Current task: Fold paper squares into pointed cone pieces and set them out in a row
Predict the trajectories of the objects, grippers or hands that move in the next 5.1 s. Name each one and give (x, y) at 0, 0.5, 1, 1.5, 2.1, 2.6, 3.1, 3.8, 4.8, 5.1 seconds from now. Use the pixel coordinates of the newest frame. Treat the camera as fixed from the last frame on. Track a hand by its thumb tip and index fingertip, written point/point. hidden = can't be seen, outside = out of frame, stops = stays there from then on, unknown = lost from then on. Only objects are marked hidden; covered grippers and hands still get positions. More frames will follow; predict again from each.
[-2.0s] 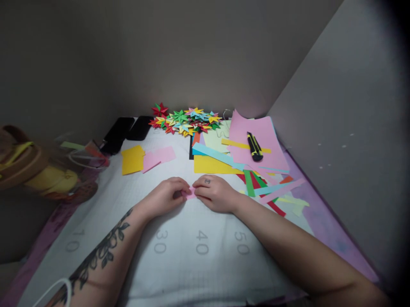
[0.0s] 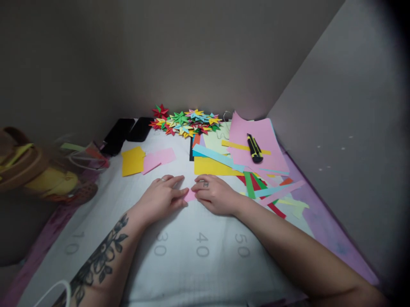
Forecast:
small pink paper square: (190, 195) (189, 195) (192, 193) (192, 192) (191, 192) (191, 192) (187, 185) (189, 191) (190, 187) (191, 187)
left hand: (186, 203)/(189, 194) (181, 203)/(183, 197) (183, 198)/(187, 190) (182, 199)/(187, 188) (181, 203)/(185, 190) (185, 202)/(185, 192) (177, 187)/(174, 192) (182, 191)/(189, 178) (186, 209)/(192, 205) (185, 208)/(190, 205)
right hand: (199, 198)/(197, 201) (199, 198)/(200, 201) (208, 178)/(203, 179) (203, 184)/(198, 186) (201, 178)/(196, 181) (202, 177)/(196, 179) (203, 188)/(196, 182) (197, 193)/(194, 196) (198, 187)/(198, 192) (204, 189)/(199, 193)

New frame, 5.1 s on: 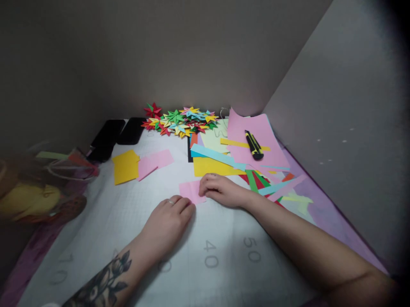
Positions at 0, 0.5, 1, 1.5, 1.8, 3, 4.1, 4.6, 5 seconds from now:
left hand: (188, 216)/(193, 211) (185, 217)/(195, 209) (188, 220)/(195, 213) (188, 217)/(198, 204) (190, 218)/(197, 207) (186, 216)/(194, 210) (184, 208)/(187, 208) (183, 200)/(186, 204) (185, 197)/(184, 202)
right hand: (207, 193)/(202, 198) (203, 195)/(204, 201) (199, 192)/(201, 197) (198, 191)/(199, 195) (197, 191)/(199, 195) (208, 200)/(199, 204) (206, 206)/(192, 207) stops

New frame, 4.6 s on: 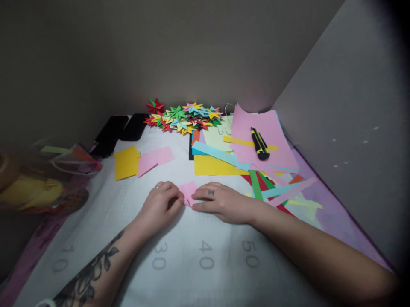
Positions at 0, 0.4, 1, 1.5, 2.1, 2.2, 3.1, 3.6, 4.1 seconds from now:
left hand: (181, 198)/(184, 202) (183, 195)/(182, 200) (184, 201)/(185, 203) (179, 202)/(185, 204) (183, 220)/(192, 214) (184, 221)/(192, 213) (189, 220)/(193, 210) (191, 221)/(197, 208) (192, 221)/(198, 210)
right hand: (205, 207)/(192, 210) (206, 205)/(191, 207) (203, 203)/(190, 193) (194, 204)/(188, 197) (198, 202)/(197, 207) (197, 198)/(197, 204) (199, 192)/(199, 197) stops

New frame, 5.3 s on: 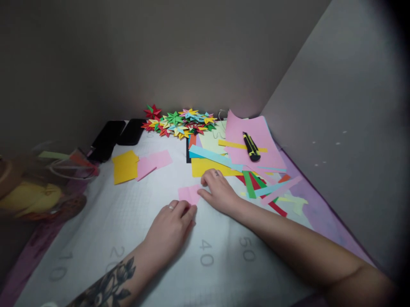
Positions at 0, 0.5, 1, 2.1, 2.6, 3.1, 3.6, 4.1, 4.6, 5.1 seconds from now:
small pink paper square: (190, 194) (189, 198) (190, 197) (191, 196) (186, 196) (190, 197) (188, 199) (199, 208) (191, 194) (192, 197)
left hand: (190, 221)/(195, 211) (182, 210)/(189, 207) (185, 202)/(186, 208) (184, 197)/(183, 204) (178, 195)/(180, 195) (185, 204)/(186, 202) (178, 199)/(182, 198) (188, 203)/(185, 200) (185, 198)/(178, 194) (179, 208)/(192, 201)
right hand: (202, 189)/(202, 186) (203, 202)/(192, 206) (198, 211)/(194, 213) (203, 210)/(192, 213) (196, 210)/(179, 205) (204, 210)/(193, 213) (207, 203)/(192, 205) (196, 200)/(191, 192) (195, 208)/(191, 197) (199, 203)/(194, 204)

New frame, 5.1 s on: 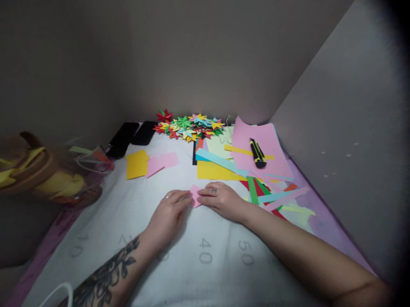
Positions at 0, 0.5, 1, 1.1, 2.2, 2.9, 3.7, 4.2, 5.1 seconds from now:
left hand: (183, 206)/(195, 200) (188, 219)/(201, 211) (187, 220)/(201, 215) (187, 220)/(201, 215) (191, 218)/(201, 211) (187, 217)/(200, 210) (191, 216)/(200, 212) (192, 221)/(201, 214) (192, 224)/(199, 209)
right hand: (202, 202)/(196, 203) (204, 203)/(203, 206) (205, 193)/(205, 199) (205, 193)/(205, 198) (203, 194)/(205, 197) (204, 193)/(204, 197) (203, 194)/(204, 197) (215, 186)/(207, 185) (211, 212)/(193, 209)

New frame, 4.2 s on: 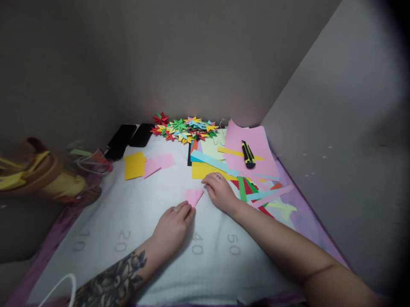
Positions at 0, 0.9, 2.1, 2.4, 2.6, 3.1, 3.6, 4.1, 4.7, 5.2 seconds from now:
left hand: (186, 218)/(195, 211) (186, 221)/(194, 207) (186, 198)/(191, 198) (188, 205)/(189, 203) (188, 198)/(188, 201) (189, 196)/(188, 197) stops
right hand: (208, 186)/(201, 185) (204, 209)/(188, 207) (205, 208)/(191, 205) (205, 209)/(193, 209) (204, 209)/(193, 210) (206, 209)/(192, 209) (205, 209)/(194, 211) (205, 209)/(193, 210) (204, 210)/(195, 213) (203, 209)/(192, 209)

